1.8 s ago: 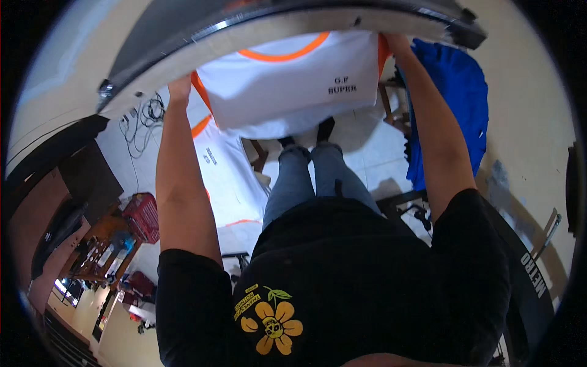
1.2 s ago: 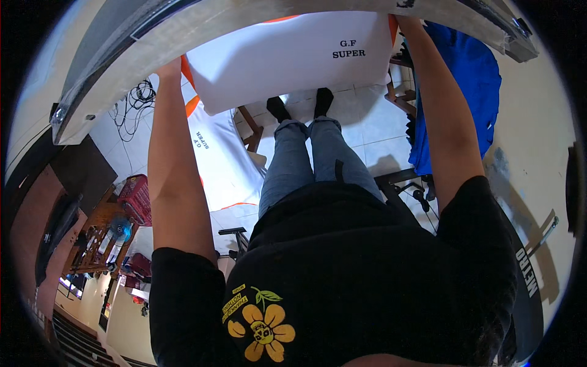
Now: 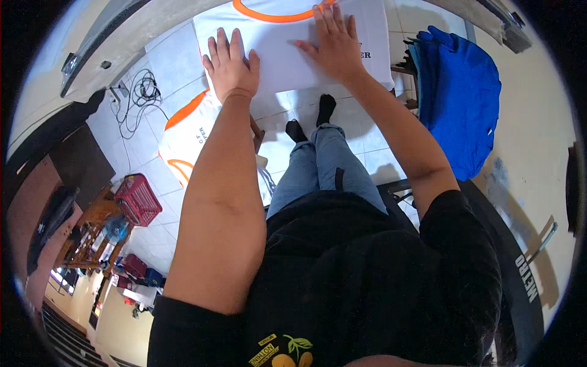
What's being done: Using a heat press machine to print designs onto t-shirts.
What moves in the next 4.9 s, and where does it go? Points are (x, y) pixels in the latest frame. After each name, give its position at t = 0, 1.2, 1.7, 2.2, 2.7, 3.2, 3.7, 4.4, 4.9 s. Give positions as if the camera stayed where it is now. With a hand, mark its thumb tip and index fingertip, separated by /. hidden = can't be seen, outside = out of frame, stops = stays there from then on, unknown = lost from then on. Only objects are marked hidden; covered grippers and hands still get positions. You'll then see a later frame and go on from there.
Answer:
white t-shirt with orange sleeves and collar: (283, 55) (282, 52) (285, 54) (286, 54) (292, 54) (295, 54) (294, 54) stops
left hand: (253, 51)/(238, 29) (253, 53)/(237, 31) (253, 53)/(237, 30) (254, 53)/(238, 30) (253, 52)/(237, 31) (257, 58)/(241, 35) (252, 55)/(241, 36) (253, 56)/(245, 36) (241, 62)/(213, 45)
right hand: (296, 39)/(319, 3) (282, 98)/(293, 60) (310, 79)/(330, 47) unknown

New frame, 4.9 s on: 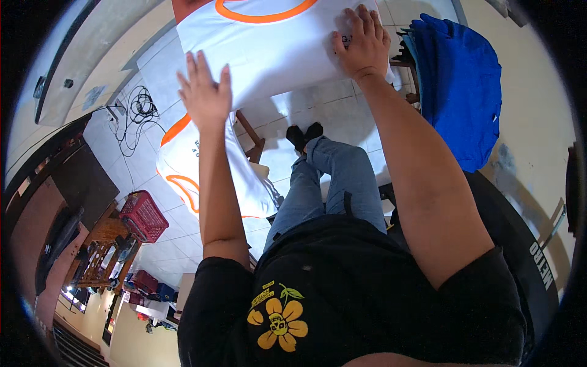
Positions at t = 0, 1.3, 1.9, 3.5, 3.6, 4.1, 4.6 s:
white t-shirt with orange sleeves and collar: (280, 55) (267, 54) (291, 61) (270, 159) stops
black heat press lid with handle: (83, 50) (83, 50) (83, 50) hidden outside outside outside
left hand: (229, 68)/(198, 54) (205, 105)/(195, 103) (215, 104)/(210, 106) (222, 98)/(229, 104) (219, 105)/(227, 108) (203, 104)/(220, 105) (205, 97)/(213, 109)
right hand: (336, 33)/(347, 10) (335, 32)/(349, 9) (470, 8)/(469, 4) unknown

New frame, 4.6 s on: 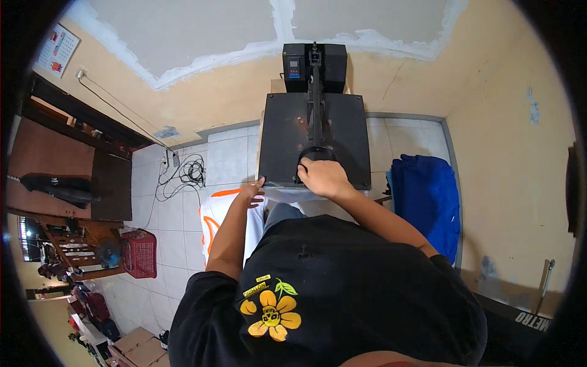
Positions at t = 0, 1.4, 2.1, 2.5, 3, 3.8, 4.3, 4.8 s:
right hand: (302, 169)/(308, 168) (304, 168)/(309, 167) (304, 168)/(310, 166) (304, 167)/(309, 166) (304, 168)/(304, 154) stops

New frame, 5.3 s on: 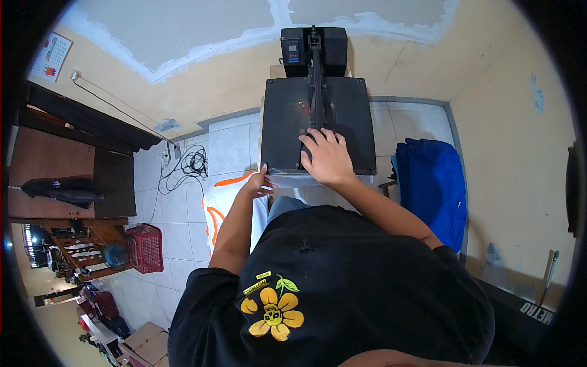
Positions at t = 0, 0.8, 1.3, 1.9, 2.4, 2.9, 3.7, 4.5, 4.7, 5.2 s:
black heat press lid with handle: (317, 125) (317, 124) (322, 122) (321, 117) (320, 116) (320, 110) (319, 102) (319, 86) stops
left hand: (266, 163)/(270, 180) (266, 163)/(271, 181) (273, 145)/(265, 151) (346, 135)/(342, 129) (343, 139)/(339, 133) (350, 129)/(349, 127) outside outside outside outside
right hand: (306, 153)/(305, 137) (306, 153)/(306, 137) (309, 148)/(309, 134) (307, 151)/(305, 133) (305, 155)/(305, 137) (308, 143)/(307, 125) outside/(315, 8) outside outside outside

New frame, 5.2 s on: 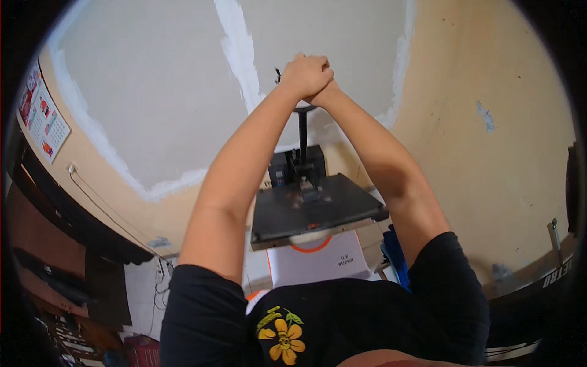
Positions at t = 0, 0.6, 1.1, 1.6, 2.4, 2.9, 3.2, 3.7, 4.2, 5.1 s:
white t-shirt with orange sleeves and collar: (316, 264) (316, 264) (316, 264) (325, 264) (320, 264) (346, 276) (376, 293) (400, 324) (433, 319) (488, 271)
black heat press lid with handle: (314, 207) (324, 218) stops
left hand: (326, 72)/(321, 76) (301, 276)/(311, 277) (251, 277)/(258, 275) (274, 236)/(282, 237) (269, 291)/(271, 292) (270, 288)/(272, 282) (296, 254)/(297, 249) (329, 239)/(334, 238) (372, 224)/(374, 223) (436, 187)/(431, 176)
right hand: (294, 91)/(296, 81) (344, 263)/(334, 267) (383, 237)/(375, 240) (349, 232)/(348, 231) (367, 274)/(363, 278) (389, 277)/(390, 276) (434, 280)/(432, 280) (441, 351)/(440, 350) (469, 339)/(472, 340) (495, 322)/(499, 323)

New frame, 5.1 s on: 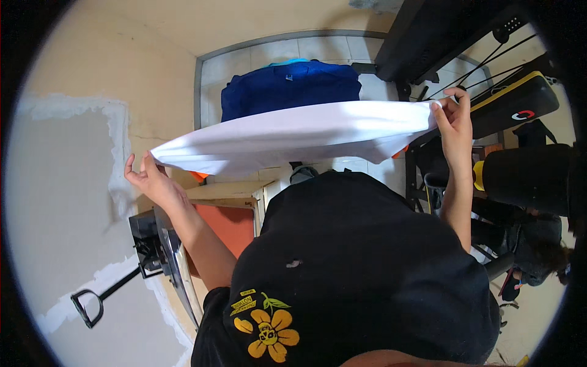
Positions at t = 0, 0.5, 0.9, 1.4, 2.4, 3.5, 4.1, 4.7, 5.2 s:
white t-shirt with orange sleeves and collar: (298, 136) (264, 59) (262, 54) (288, 104) (274, 108) stops
white t-shirt with orange sleeves and collar: (268, 313) (268, 313) (268, 313) (268, 313) (268, 313) (268, 313) (302, 336) (302, 342) (290, 337)
left hand: (146, 153)/(133, 156) (148, 71)/(137, 72) (165, 84)/(159, 80) (233, 147)/(230, 143) (241, 158)/(241, 157) (324, 278)/(326, 278) (332, 305)/(332, 308) (306, 293)/(304, 293) (299, 276)/(294, 275)
right hand: (435, 103)/(444, 93) (405, 46)/(415, 39) (393, 76)/(395, 75) (365, 139)/(368, 137) (347, 128)/(348, 124) (313, 107)/(313, 102) (296, 214)/(293, 207) (313, 170)/(312, 161) (291, 224)/(269, 219)

